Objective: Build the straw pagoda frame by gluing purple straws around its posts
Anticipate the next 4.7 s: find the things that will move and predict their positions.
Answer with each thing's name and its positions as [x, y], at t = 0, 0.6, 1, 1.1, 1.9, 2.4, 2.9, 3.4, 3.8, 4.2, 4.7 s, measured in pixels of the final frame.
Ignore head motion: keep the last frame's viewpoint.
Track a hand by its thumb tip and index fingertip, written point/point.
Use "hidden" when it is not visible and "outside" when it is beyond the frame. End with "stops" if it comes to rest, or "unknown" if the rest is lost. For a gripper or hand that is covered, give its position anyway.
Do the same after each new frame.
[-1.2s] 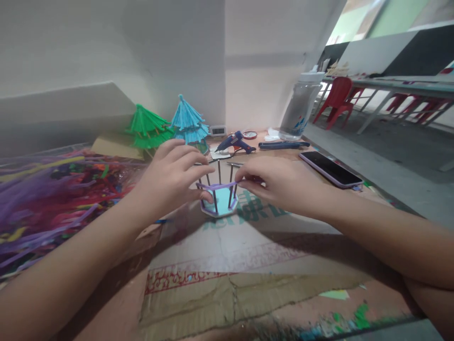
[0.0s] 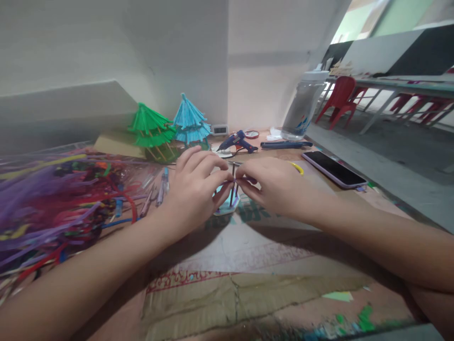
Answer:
pagoda frame with light blue base and dark posts: [225, 198] [224, 198] [225, 197] [225, 197] [211, 191] [208, 190] [206, 188] [204, 189] [208, 189] stops
long purple straw: [235, 181] [234, 181] [235, 182] [235, 182] [254, 193] [257, 219] [249, 207] [268, 221] [271, 218] [268, 215] [266, 216]
scissors with yellow and red handles: [291, 169] [291, 169] [291, 169] [291, 169] [268, 170] [270, 174] [274, 146] [267, 164] [247, 171] [239, 175] [238, 177]
left hand: [231, 181]/[231, 180] [230, 182]/[231, 180] [231, 184]/[232, 183] [232, 185]/[232, 184] [217, 172]/[218, 174] [212, 170]/[214, 176] [213, 173]/[209, 176] [209, 166]/[208, 174] [209, 172]/[215, 172] [208, 177]/[212, 177] [214, 178]/[215, 180]
right hand: [240, 178]/[242, 183] [238, 181]/[238, 183] [238, 183]/[240, 185] [239, 183]/[240, 185] [276, 172]/[270, 167] [279, 184]/[269, 172] [272, 161]/[270, 144] [262, 175]/[266, 157] [249, 182]/[249, 166] [244, 188]/[243, 170] [243, 189]/[244, 171]

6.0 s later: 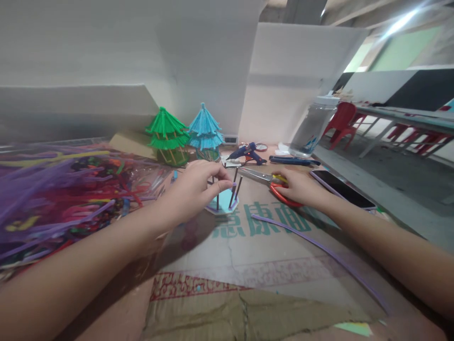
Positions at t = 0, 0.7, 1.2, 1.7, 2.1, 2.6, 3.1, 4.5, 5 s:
dark blue hot glue gun: [246, 152] [246, 152] [246, 152] [258, 145] [268, 140] [287, 160] [281, 170] stops
left hand: [231, 182]/[228, 186] [237, 179]/[217, 201] [249, 265]/[231, 271] [231, 186]/[230, 178] [229, 184]/[225, 186] [225, 182]/[222, 183] stops

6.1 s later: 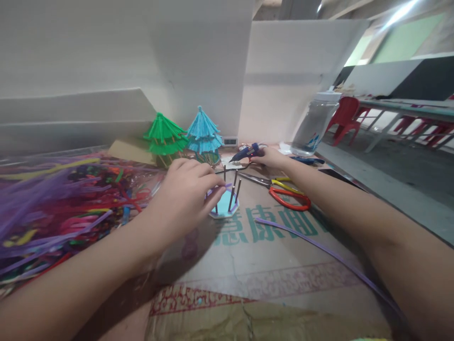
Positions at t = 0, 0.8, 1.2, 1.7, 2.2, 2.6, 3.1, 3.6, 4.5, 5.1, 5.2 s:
left hand: [225, 189]/[221, 189] [225, 187]/[222, 186] [224, 188]/[223, 186] [224, 189]/[226, 187] [223, 190]/[227, 188] [222, 191]/[226, 190] [221, 190]/[226, 190] [222, 189]/[225, 189] [218, 223]/[209, 186] [224, 218]/[221, 188] [224, 217]/[221, 188]

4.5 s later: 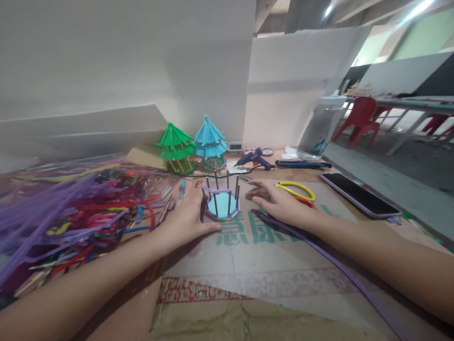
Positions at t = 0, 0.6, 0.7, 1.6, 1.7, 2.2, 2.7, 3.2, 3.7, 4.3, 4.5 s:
pagoda frame with light blue base and dark posts: [222, 202] [234, 202] stops
left hand: [221, 224]/[213, 188] [227, 219]/[225, 191] [227, 219]/[225, 191] [224, 213]/[225, 190] [224, 213]/[226, 191] [223, 212]/[225, 192] [224, 212]/[227, 193] [224, 212]/[226, 193] [224, 212]/[225, 192] [227, 217]/[224, 191] [227, 218]/[225, 191]
right hand: [253, 199]/[247, 184] [267, 188]/[260, 182] [264, 195]/[253, 181] [258, 197]/[253, 173] [257, 199]/[251, 174] [267, 183]/[258, 172] [251, 197]/[243, 186] [246, 217]/[247, 218] [261, 192]/[255, 194] [254, 199]/[248, 203] [254, 199]/[246, 201]

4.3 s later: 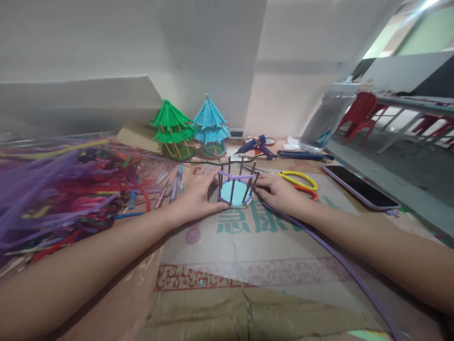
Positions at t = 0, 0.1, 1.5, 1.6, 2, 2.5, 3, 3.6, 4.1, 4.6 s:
left hand: [227, 206]/[225, 179] [228, 207]/[225, 179] [220, 195]/[224, 172] stops
right hand: [255, 189]/[248, 193] [255, 189]/[246, 190] [256, 189]/[246, 178] [253, 190]/[244, 178] [254, 190]/[253, 194] [292, 146]/[295, 159] [301, 151]/[301, 160] [281, 190]/[275, 198] [251, 199]/[241, 180] [248, 208]/[251, 212]

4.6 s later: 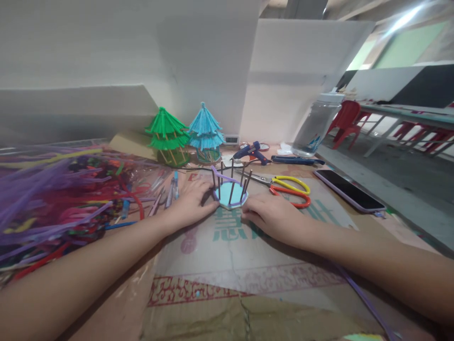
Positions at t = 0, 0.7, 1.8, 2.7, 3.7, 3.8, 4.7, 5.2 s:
long purple straw: [348, 277] [348, 277] [348, 277] [348, 277] [348, 277] [359, 267] [331, 265] [322, 259]
left hand: [218, 203]/[217, 191] [218, 202]/[217, 190] [207, 192]/[209, 175] [237, 217]/[232, 229] [232, 221]/[225, 231] [234, 222]/[227, 231] [237, 229]/[235, 223] [236, 222]/[228, 223]
right hand: [244, 213]/[247, 217] [272, 209]/[264, 214] [285, 168]/[276, 170] [266, 220]/[246, 223] [257, 209]/[267, 207] [263, 220]/[271, 216] [244, 223]/[243, 225] [240, 226]/[240, 224]

